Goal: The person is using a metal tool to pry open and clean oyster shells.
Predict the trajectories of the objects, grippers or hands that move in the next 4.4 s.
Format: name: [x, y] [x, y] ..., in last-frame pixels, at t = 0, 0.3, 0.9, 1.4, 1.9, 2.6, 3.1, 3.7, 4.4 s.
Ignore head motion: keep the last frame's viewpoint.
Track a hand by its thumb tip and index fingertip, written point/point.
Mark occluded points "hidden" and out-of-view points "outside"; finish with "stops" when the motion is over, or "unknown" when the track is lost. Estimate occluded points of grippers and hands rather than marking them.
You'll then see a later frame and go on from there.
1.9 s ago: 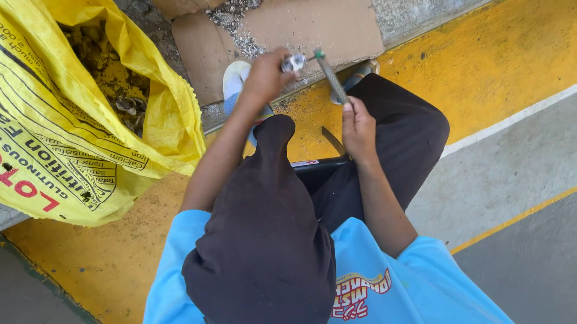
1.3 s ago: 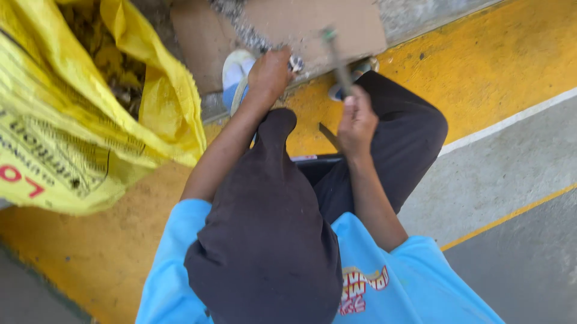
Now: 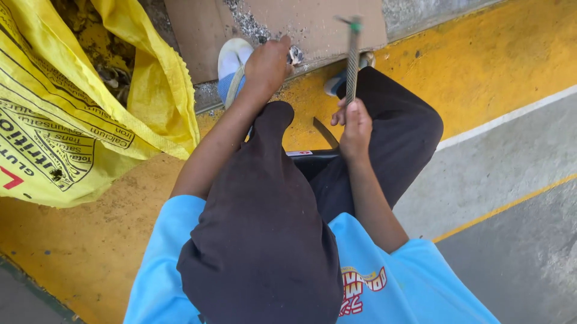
metal rebar pick hammer with green band: [352, 68] [347, 68] [326, 80] [360, 83] [340, 70] [325, 76] [356, 68] [376, 65] [358, 69]
small white and dark oyster shell: [295, 56] [295, 49] [296, 51] [294, 53] [289, 58] [293, 51] [294, 51] [280, 24] [293, 57]
left hand: [287, 66]/[282, 50] [289, 66]/[282, 49] [290, 70]/[283, 50] [286, 71]/[281, 54] [286, 64]/[280, 47] [289, 66]/[282, 50] [288, 67]/[281, 49] [273, 34]/[285, 43] [288, 52]/[288, 56]
right hand: [352, 101]/[336, 104] [341, 108]/[332, 118] [332, 109]/[329, 116] [338, 111]/[330, 118] [338, 105]/[330, 116] [332, 106]/[326, 114] [338, 107]/[330, 113] [381, 101]/[358, 114] [368, 101]/[348, 115]

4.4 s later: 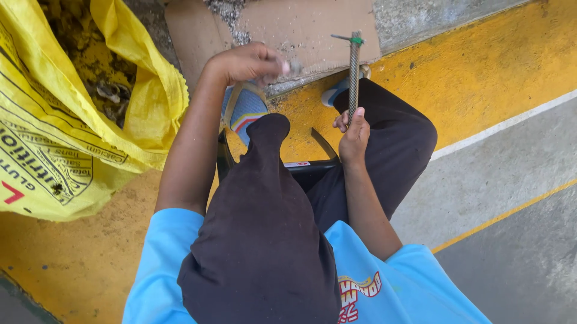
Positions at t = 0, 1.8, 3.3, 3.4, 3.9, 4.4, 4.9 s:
metal rebar pick hammer with green band: [353, 79] [340, 67] [348, 64] [341, 66] [332, 75] [321, 73] [327, 73]
small gray oyster shell: hidden hidden hidden hidden [296, 30] [288, 31] [294, 43]
large rough gray oyster shell: hidden hidden [40, 34] [105, 34] [286, 27] [263, 16] [237, 9]
right hand: [364, 109]/[344, 123] [358, 96]/[343, 114] [366, 94]/[349, 111] [360, 95]/[343, 112] [349, 96]/[336, 115] [338, 98]/[328, 109] [342, 98]/[331, 110]

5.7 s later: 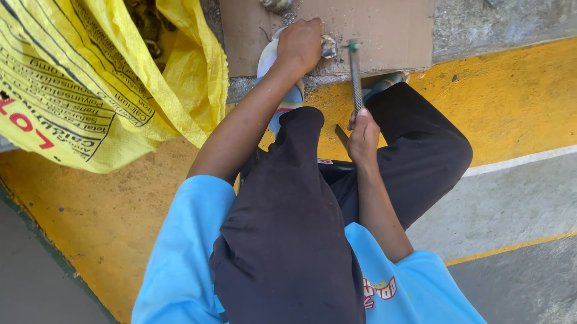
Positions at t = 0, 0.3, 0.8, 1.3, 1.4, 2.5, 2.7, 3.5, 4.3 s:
metal rebar pick hammer with green band: [356, 81] [349, 84] [388, 92] [386, 84] [389, 99] [392, 94] [355, 77] [374, 80] [346, 83]
right hand: [368, 110]/[355, 120] [362, 111]/[353, 123] [369, 117]/[359, 123] [379, 116]/[364, 121] [375, 117]/[362, 122] [374, 116]/[363, 118] [372, 113]/[364, 111] [387, 113]/[365, 121] [364, 111]/[353, 122]

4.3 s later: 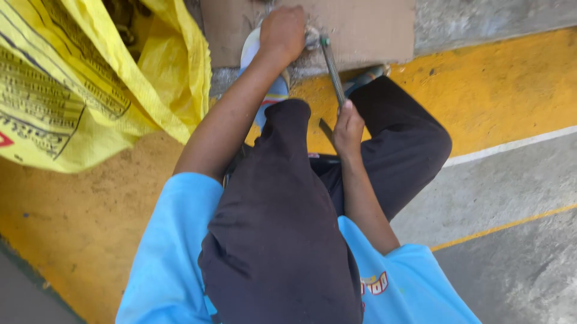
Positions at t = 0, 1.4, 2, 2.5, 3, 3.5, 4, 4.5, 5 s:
metal rebar pick hammer with green band: [334, 76] [362, 72] [375, 69] [354, 71] [349, 77] [375, 87] [351, 77] [372, 85] [374, 74]
cream-white ridged oyster shell: hidden [285, 32] [319, 19] [320, 39] [319, 39] [319, 41] [317, 43] [316, 42] [319, 37]
left hand: [294, 32]/[296, 24] [277, 5]/outside [321, 9]/outside [312, 39]/[316, 18] [315, 57]/[318, 26] [316, 59]/[318, 32] [313, 57]/[314, 27] stops
right hand: [353, 103]/[341, 115] [369, 101]/[350, 110] [368, 105]/[348, 111] [360, 109]/[344, 118] [355, 108]/[344, 119] [362, 114]/[350, 115] [361, 112]/[347, 121] [362, 113]/[349, 119] [371, 112]/[354, 118]

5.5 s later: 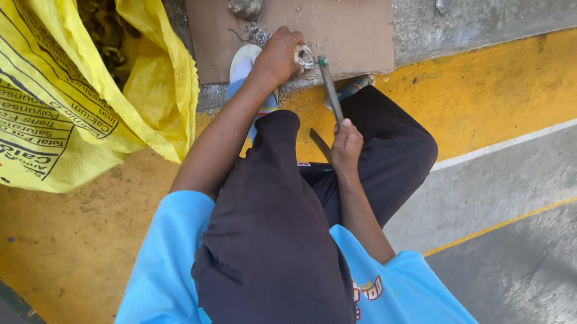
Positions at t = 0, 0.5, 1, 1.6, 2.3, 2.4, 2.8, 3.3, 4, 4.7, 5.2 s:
metal rebar pick hammer with green band: [332, 94] [345, 93] [351, 94] [365, 87] [365, 83] [351, 87] [330, 93] [333, 97] [315, 93] [353, 98] [320, 98]
cream-white ridged oyster shell: [304, 57] [300, 57] [305, 62] [281, 35] [250, 1] stops
large rough gray oyster shell: [245, 8] [245, 8] [245, 8] [258, 3] [302, 39] [301, 52] [296, 50] [296, 52] [294, 51] [294, 47] [291, 57]
left hand: [301, 68]/[302, 41] [298, 71]/[300, 43] [302, 75]/[302, 47] [262, 7]/outside [296, 31]/[297, 29] [300, 44]/[293, 38] [293, 42]/[286, 36] [292, 45]/[285, 39] [292, 39]/[284, 34] [285, 44]/[280, 39] [285, 41]/[280, 37]
right hand: [346, 120]/[337, 134] [350, 127]/[339, 132] [363, 124]/[346, 130] [369, 114]/[350, 123] [361, 120]/[342, 126] [344, 121]/[330, 128] [340, 124]/[327, 134] [337, 127]/[327, 134] [334, 123]/[324, 134] [350, 126]/[334, 130] [338, 127]/[325, 138]

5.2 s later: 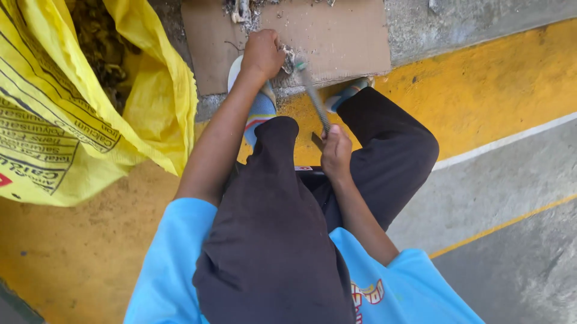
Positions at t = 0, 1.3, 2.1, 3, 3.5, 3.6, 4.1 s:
metal rebar pick hammer with green band: [315, 99] [336, 103] [338, 99] [356, 25] stops
large rough gray oyster shell: [287, 60] [286, 56] [288, 53] [357, 61] [352, 68] [350, 67] [295, 53]
left hand: [280, 45]/[275, 42] [280, 55]/[276, 46] [283, 51]/[274, 49] [349, 53]/[343, 53] [342, 60]/[336, 59] [334, 63]/[330, 61] [298, 60]/[301, 33]
right hand: [335, 126]/[324, 137] [339, 125]/[325, 133] [343, 123]/[331, 130] [362, 92]/[345, 91] [369, 74]/[365, 72] [366, 71]/[363, 70] [318, 86]/[327, 64]

